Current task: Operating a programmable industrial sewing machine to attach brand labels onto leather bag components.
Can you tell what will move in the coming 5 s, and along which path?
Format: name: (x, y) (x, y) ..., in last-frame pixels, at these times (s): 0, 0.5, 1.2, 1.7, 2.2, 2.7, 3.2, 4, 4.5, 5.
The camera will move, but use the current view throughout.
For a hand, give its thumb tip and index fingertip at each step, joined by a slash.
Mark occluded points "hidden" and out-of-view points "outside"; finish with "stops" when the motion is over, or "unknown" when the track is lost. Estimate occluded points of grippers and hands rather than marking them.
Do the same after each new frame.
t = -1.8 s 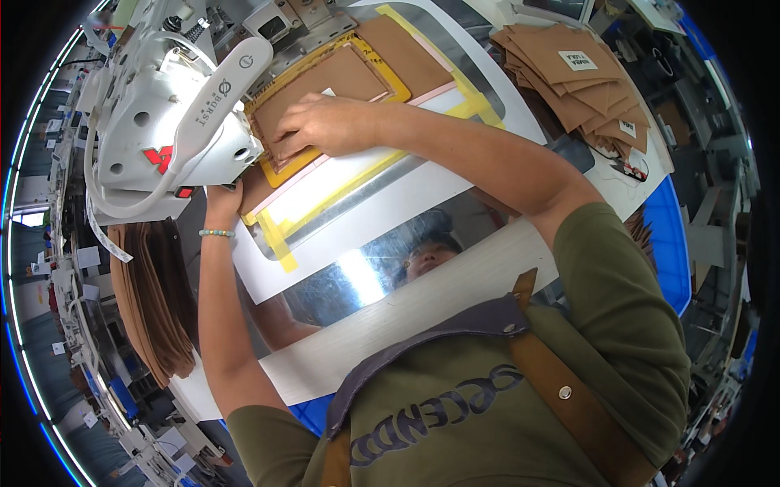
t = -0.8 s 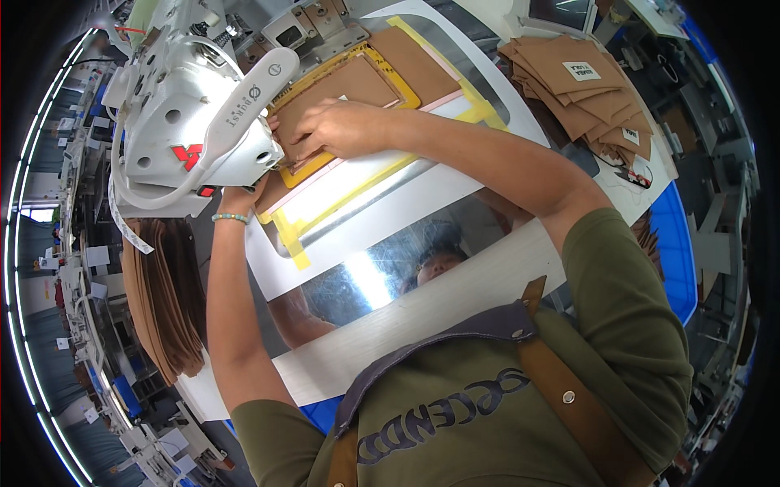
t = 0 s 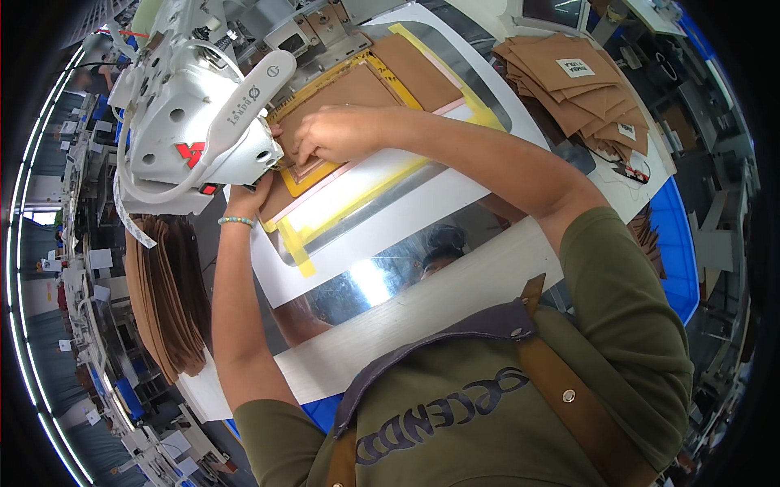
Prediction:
brown bag panel with white label: (350, 107) (356, 139) (366, 162) (365, 162) (363, 163) (353, 168) (331, 179) (293, 208) (278, 217) (276, 218)
left hand: (274, 158)/(277, 132) (258, 191)/(256, 179) (303, 219)/(307, 197) (331, 213)/(329, 180) (337, 211)/(333, 176) (342, 202)/(337, 169) (343, 199)/(337, 168) (326, 203)/(316, 173) (296, 229)/(290, 202) (322, 253)/(319, 215)
right hand: (316, 154)/(301, 164) (318, 153)/(304, 160) (396, 135)/(379, 127) (419, 135)/(399, 116) (415, 136)/(393, 112) (409, 135)/(391, 120) (378, 144)/(373, 139) (336, 170)/(326, 163) (356, 177)/(335, 167) (361, 222)/(330, 220)

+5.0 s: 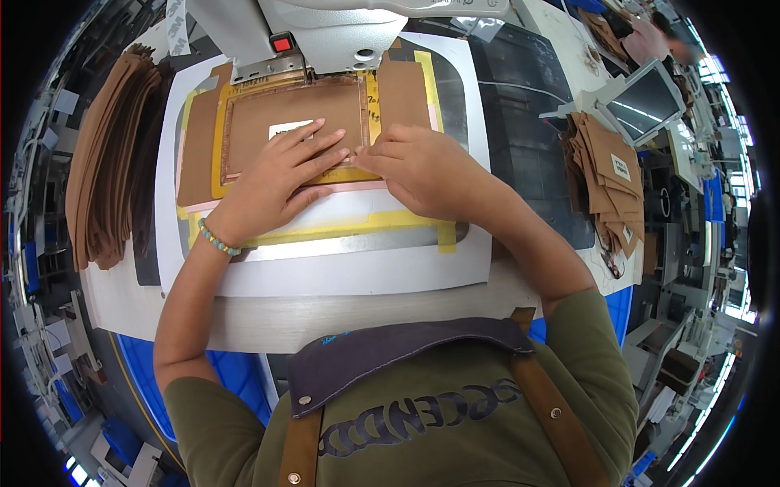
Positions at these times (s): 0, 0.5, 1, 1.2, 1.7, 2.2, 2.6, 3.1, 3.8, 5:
brown bag panel with white label: (299, 128) (297, 124) (300, 109) (302, 99) (305, 70) (309, 73) (300, 79) (359, 69) (412, 72) (145, 295)
left hand: (323, 191)/(344, 150) (327, 185)/(345, 147) (333, 159)/(345, 128) (333, 141)/(344, 114) (322, 111)/(330, 93) (202, 104)/(198, 85) (201, 109)/(197, 88) (250, 94)/(252, 74) (264, 79)/(266, 84) (133, 335)/(129, 335)
right hand: (387, 180)/(359, 160) (379, 179)/(351, 159) (380, 159)/(353, 140) (378, 149)/(354, 130) (438, 129)/(424, 115) (424, 141)/(412, 131) (489, 141)/(475, 127) (383, 181)/(373, 165) (379, 184)/(371, 176) (415, 137)/(411, 132)

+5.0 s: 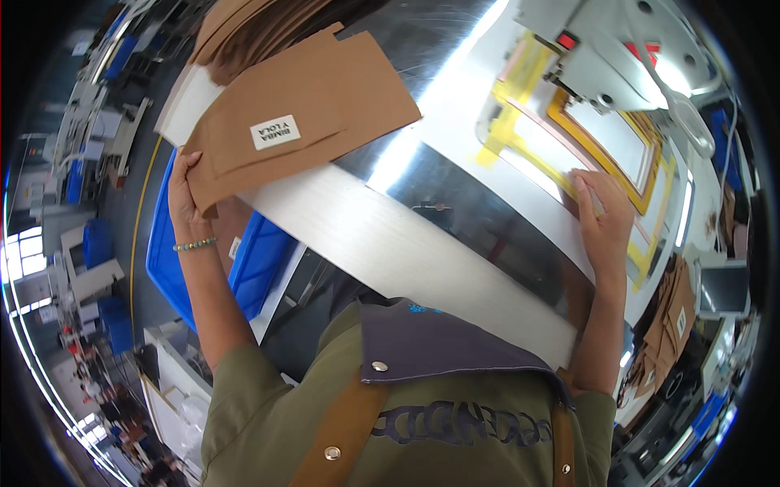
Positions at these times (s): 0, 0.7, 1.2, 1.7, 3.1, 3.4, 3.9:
brown bag panel with white label: (292, 116) (222, 232) (224, 223) (224, 223) hidden hidden hidden
white paper strip: hidden hidden hidden hidden (531, 149) (634, 151) (561, 110)
left hand: (198, 158)/(193, 155) (202, 267)/(193, 264) (245, 238)/(228, 226) (160, 176)/(153, 169) (521, 149)/(506, 137) (515, 123)/(516, 102) (517, 145)/(523, 106)
right hand: (580, 183)/(578, 177) (577, 184)/(574, 176) (572, 189)/(569, 179) (603, 184)/(602, 173) (550, 155)/(550, 144) (628, 135)/(623, 129) (560, 121)/(560, 112)

